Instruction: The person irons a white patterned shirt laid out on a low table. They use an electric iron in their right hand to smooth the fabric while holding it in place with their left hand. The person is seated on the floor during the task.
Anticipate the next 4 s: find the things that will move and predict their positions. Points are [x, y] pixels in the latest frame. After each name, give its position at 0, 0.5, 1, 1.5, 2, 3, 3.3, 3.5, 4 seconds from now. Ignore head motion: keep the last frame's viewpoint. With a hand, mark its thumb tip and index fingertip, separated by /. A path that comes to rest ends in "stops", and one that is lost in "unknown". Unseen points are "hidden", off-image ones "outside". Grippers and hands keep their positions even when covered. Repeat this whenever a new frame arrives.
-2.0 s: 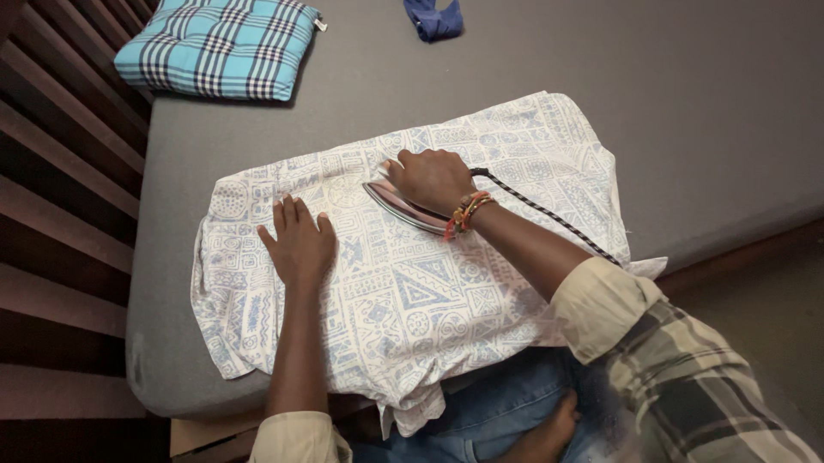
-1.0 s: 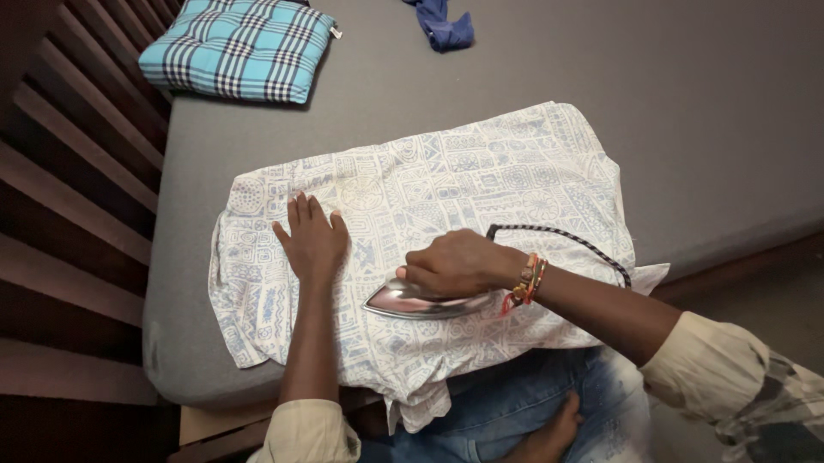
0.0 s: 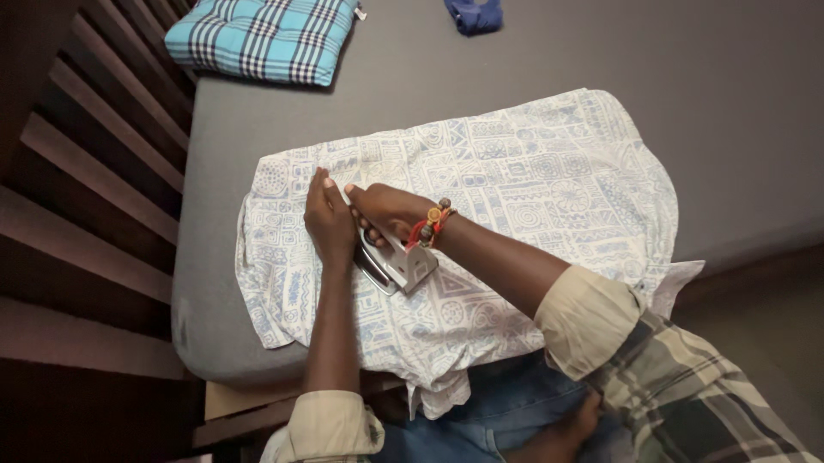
silver and white electric iron: [390, 247] [376, 223] [395, 215] [456, 187] [516, 175] [626, 166] [649, 163] [646, 166] [626, 181]
left hand: [327, 181]/[322, 168] [339, 182]/[328, 172] [345, 190]/[329, 175] [356, 197]/[330, 178] stops
right hand: [348, 185]/[361, 218] [333, 170]/[347, 183] [367, 150]/[378, 178] [436, 132]/[447, 153] [505, 115]/[513, 141] [626, 114]/[635, 125] [653, 105]/[658, 126] [643, 109]/[653, 132] [608, 146]/[617, 165]

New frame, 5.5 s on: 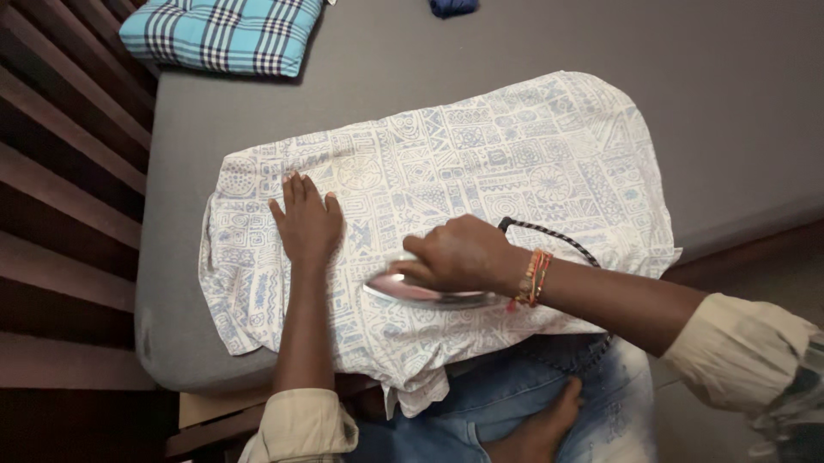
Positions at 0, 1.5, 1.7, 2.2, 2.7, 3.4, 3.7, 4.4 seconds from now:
silver and white electric iron: [438, 283] [445, 254] [439, 276] [418, 287] [385, 253] [363, 194] [356, 176] [366, 171]
left hand: [329, 196]/[302, 176] [333, 195]/[304, 175] [332, 195]/[302, 175] [313, 186]/[293, 171] [285, 177]/[282, 170] [320, 193]/[307, 171] [331, 192]/[309, 174] [331, 189]/[305, 173]
right hand: [396, 272]/[425, 259] [407, 257]/[448, 244] [408, 283]/[447, 264] [370, 276]/[409, 268] [334, 227]/[381, 235] [319, 162]/[347, 165] [313, 138]/[353, 155] [326, 129]/[363, 144]

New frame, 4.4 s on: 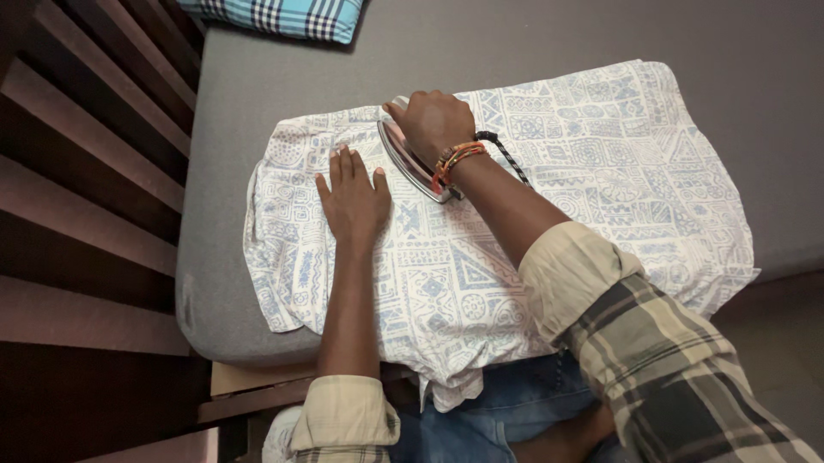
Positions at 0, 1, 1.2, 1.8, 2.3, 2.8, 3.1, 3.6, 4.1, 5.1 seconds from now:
silver and white electric iron: [420, 154] [495, 148] [523, 145] [600, 133] [652, 127] [672, 126] [670, 139] [694, 152] [679, 168] [458, 262]
right hand: [384, 105]/[419, 125] [462, 101]/[497, 122] [494, 93]/[523, 129] [585, 79]/[616, 103] [644, 69]/[673, 93] [665, 69]/[694, 96] [660, 84]/[685, 104] [690, 93]/[716, 116] [663, 122]/[685, 140] [436, 214]/[440, 227]

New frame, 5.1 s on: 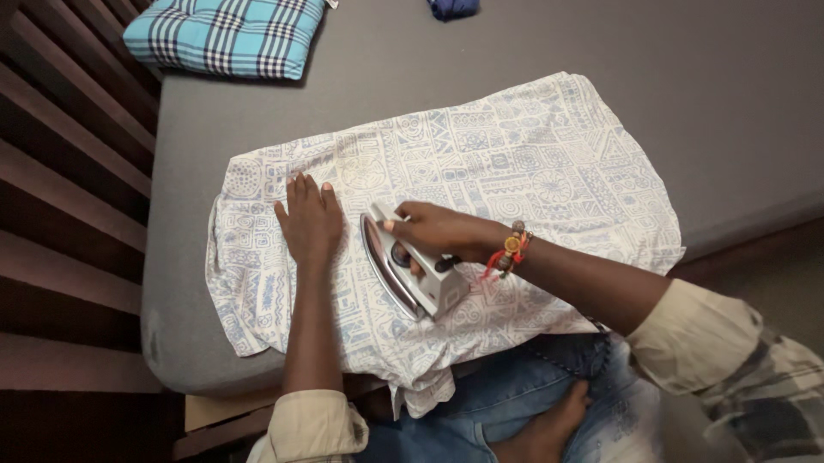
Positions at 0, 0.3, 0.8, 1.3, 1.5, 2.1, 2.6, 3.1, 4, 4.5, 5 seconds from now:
silver and white electric iron: [413, 268] [424, 230] [477, 225] [544, 205] [555, 196] [587, 190] [637, 164] [646, 156] [406, 262] [396, 200] [436, 210]
right hand: [386, 224]/[395, 236] [404, 187]/[411, 196] [464, 186]/[470, 203] [538, 161]/[539, 179] [548, 152]/[549, 171] [588, 144]/[583, 163] [644, 119]/[637, 135] [657, 108]/[652, 132] [390, 223]/[401, 238] [377, 154]/[388, 176] [427, 166]/[436, 189]

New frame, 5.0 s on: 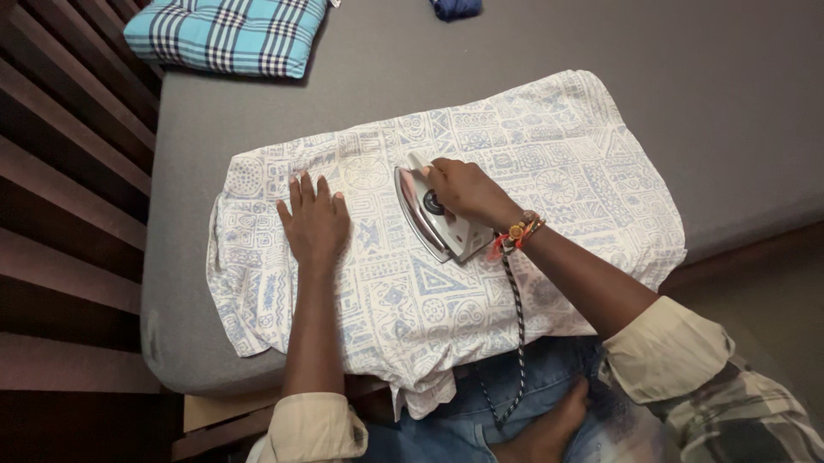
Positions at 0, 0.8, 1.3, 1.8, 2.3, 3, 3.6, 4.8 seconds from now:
silver and white electric iron: [438, 212] [494, 167] [538, 163] [549, 150] [564, 147] [599, 156] [616, 137] [645, 165]
right hand: [430, 168]/[438, 191] [490, 122]/[493, 146] [538, 116]/[539, 142] [550, 103]/[553, 135] [566, 97]/[568, 126] [604, 106]/[605, 132] [627, 87]/[625, 117] [659, 116]/[660, 143]

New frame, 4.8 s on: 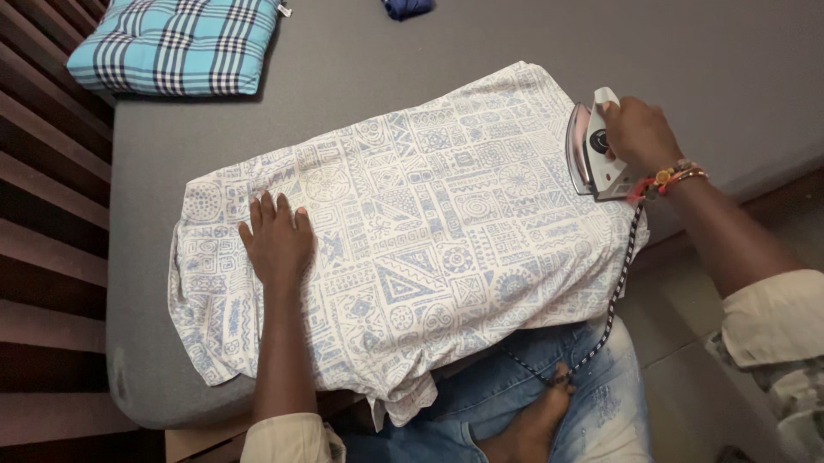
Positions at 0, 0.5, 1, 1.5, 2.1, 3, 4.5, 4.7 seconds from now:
silver and white electric iron: [601, 150] [591, 144] [411, 291] [331, 320] [330, 277] [421, 265] [550, 223] [573, 217]
left hand: [301, 211]/[278, 195] [300, 211]/[279, 196] [286, 208]/[271, 194] [248, 208]/[234, 192] [263, 202]/[249, 186] [269, 203]/[257, 188] stops
right hand: [608, 102]/[613, 128] [585, 123]/[598, 109] [408, 256]/[401, 239] [310, 287]/[303, 278] [305, 240]/[297, 219] [416, 228]/[404, 207] [559, 184]/[544, 168] [589, 180]/[573, 165]

